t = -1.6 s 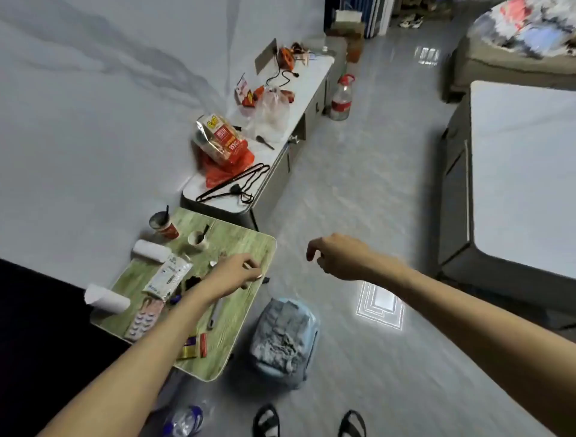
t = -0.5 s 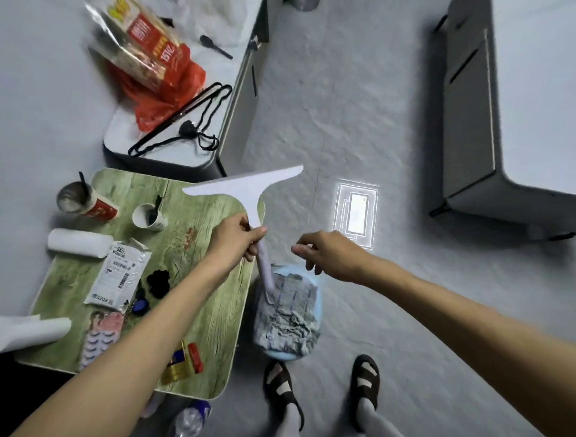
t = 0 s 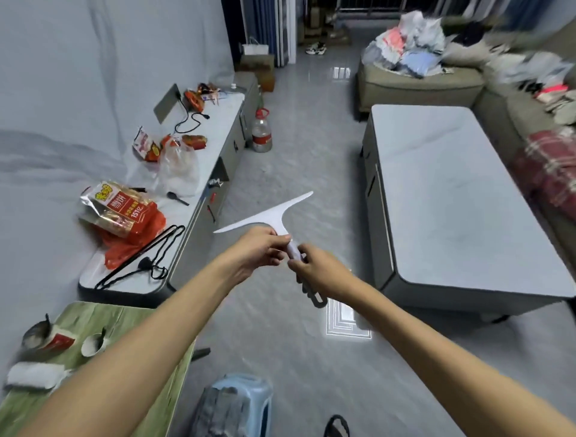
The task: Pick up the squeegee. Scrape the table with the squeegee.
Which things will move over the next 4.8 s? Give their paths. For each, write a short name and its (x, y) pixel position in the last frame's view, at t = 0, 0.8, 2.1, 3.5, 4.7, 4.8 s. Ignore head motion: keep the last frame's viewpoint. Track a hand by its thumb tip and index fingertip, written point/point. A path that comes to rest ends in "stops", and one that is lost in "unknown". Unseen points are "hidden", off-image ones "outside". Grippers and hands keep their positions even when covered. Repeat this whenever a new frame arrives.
white plastic squeegee: (277, 225) (434, 47) (440, 39) (460, 102) (472, 102) (472, 98)
left hand: (291, 239)/(285, 247) (390, 97)/(388, 97) (416, 40)/(415, 41) (424, 113)/(431, 112) stops
right hand: (291, 262)/(294, 265) (426, 97)/(430, 111) (441, 53)/(438, 57) (457, 103)/(459, 106) (468, 102)/(466, 104) (470, 101)/(468, 104)

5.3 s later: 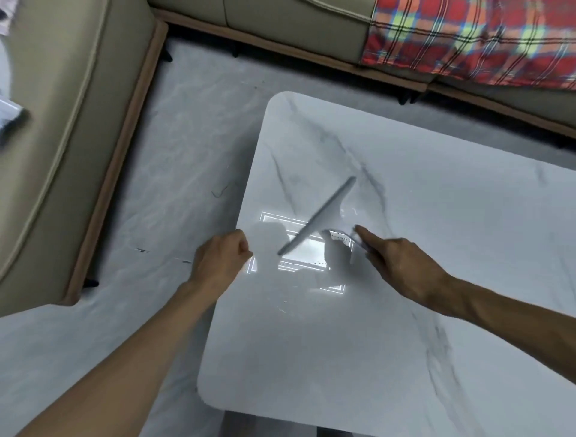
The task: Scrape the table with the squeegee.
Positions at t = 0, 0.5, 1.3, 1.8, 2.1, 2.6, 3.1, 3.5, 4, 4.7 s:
white plastic squeegee: (332, 223) (283, 174) (374, 132) (423, 204) (433, 133) (440, 198) (397, 218) (290, 276) (252, 349) (227, 355)
left hand: (247, 248)/(243, 248) (209, 240)/(208, 262) (290, 253)/(285, 213) (303, 250)/(291, 212) (303, 250)/(291, 212) (304, 248)/(293, 210) (295, 250)/(288, 216) (220, 287)/(219, 291) (208, 372)/(209, 360) (195, 384)/(200, 364)
right hand: (370, 251)/(358, 225) (300, 206)/(299, 182) (389, 158)/(389, 146) (458, 229)/(454, 206) (444, 158)/(442, 155) (461, 225)/(457, 207) (426, 258)/(416, 241) (333, 289)/(325, 277) (303, 344)/(281, 330) (262, 348)/(249, 336)

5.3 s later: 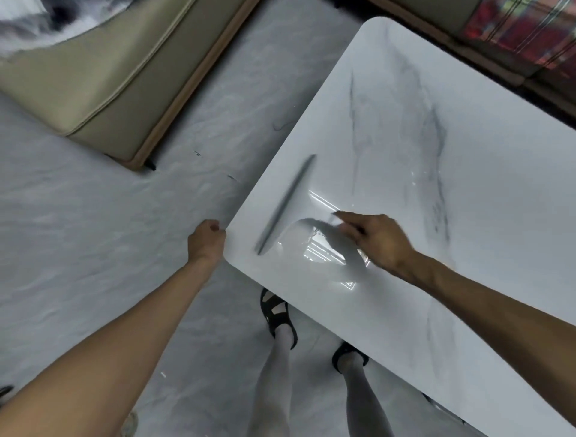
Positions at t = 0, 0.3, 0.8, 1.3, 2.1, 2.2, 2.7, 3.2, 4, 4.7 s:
white plastic squeegee: (302, 207) (237, 247) (289, 262) (363, 266) (332, 223) (389, 212) (314, 258) (424, 281) (458, 312) (255, 248)
left hand: (216, 232)/(217, 224) (211, 246)/(205, 228) (223, 247)/(222, 229) (282, 264)/(278, 237) (275, 244)/(271, 232) (289, 248)/(286, 236) (276, 239)/(277, 243) (313, 276)/(314, 266) (331, 291)/(329, 285) (231, 275)/(240, 290)
right hand: (343, 222)/(332, 211) (274, 248)/(262, 240) (329, 268)/(311, 253) (412, 272)/(391, 255) (376, 228)/(363, 220) (424, 224)/(412, 214) (345, 266)/(331, 254) (465, 297)/(447, 280) (501, 321)/(479, 306) (290, 265)/(270, 245)

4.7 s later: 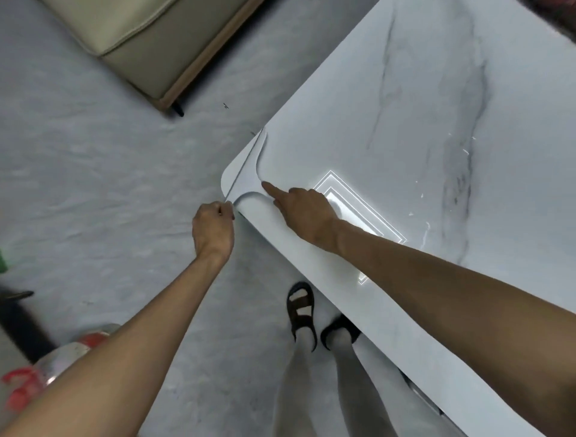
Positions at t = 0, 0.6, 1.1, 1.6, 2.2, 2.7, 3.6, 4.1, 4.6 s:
white plastic squeegee: (252, 181) (362, 275) (534, 314) (383, 328) (554, 240) (386, 207) (504, 55) outside outside
left hand: (223, 204)/(230, 221) (322, 251)/(321, 231) (373, 278)/(368, 261) (327, 263)/(328, 278) (385, 241)/(380, 233) (335, 201)/(322, 177) (409, 183)/(398, 145) (408, 180)/(399, 145) (463, 199)/(472, 158)
right hand: (285, 206)/(268, 183) (411, 298)/(391, 274) outside/(562, 312) (417, 320)/(396, 309) outside/(575, 240) (422, 206)/(406, 201) (535, 85)/(523, 70) outside outside

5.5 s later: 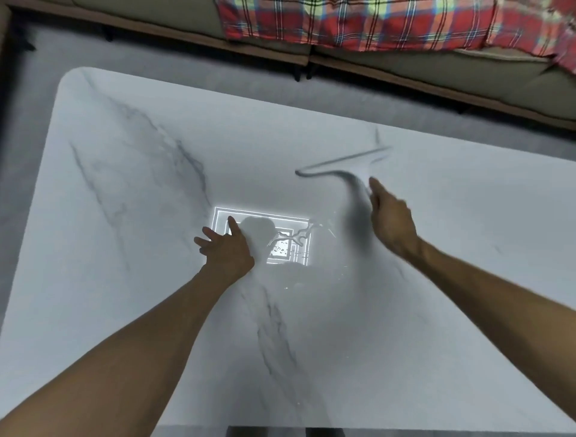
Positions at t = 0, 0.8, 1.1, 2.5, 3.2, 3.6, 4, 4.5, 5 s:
white plastic squeegee: (356, 167) (315, 157) (314, 241) (365, 313) (293, 342) (315, 427) (316, 425) (409, 394) (411, 398)
left hand: (243, 252)/(226, 218) (240, 247)/(225, 218) (240, 256)/(223, 225) (249, 383)/(249, 361) (228, 436)/(221, 406) outside outside/(266, 417) (314, 436)/(303, 413) (345, 432)/(333, 407)
right hand: (376, 196)/(374, 181) (334, 181)/(328, 168) (356, 269)/(339, 247) (404, 313)/(377, 298) (342, 357)/(315, 339) (353, 423)/(332, 404) (350, 414)/(332, 403) (442, 388)/(418, 375) (441, 384)/(421, 377)

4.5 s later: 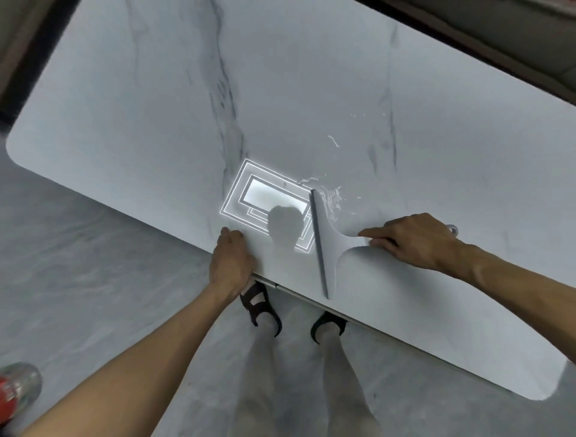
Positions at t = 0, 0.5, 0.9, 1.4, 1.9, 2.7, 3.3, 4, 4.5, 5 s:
white plastic squeegee: (337, 242) (340, 261) (370, 252) (262, 244) (368, 201) (366, 146) (396, 16) (465, 59) (467, 124) (520, 52)
left hand: (241, 256)/(241, 242) (271, 269)/(269, 253) (259, 252)/(258, 244) (214, 230)/(214, 243) (223, 222)/(222, 214) (291, 162)/(268, 131) (323, 166)/(291, 113) (325, 163)/(294, 111) (342, 130)/(330, 116) (339, 127)/(327, 114)
right hand: (367, 238)/(352, 232) (373, 253)/(358, 249) (406, 239)/(388, 235) (295, 227)/(284, 225) (405, 204)/(395, 197) (406, 142)/(392, 139) (410, 36)/(406, 23) (487, 79)/(482, 65) (484, 160)/(484, 140) (520, 79)/(513, 69)

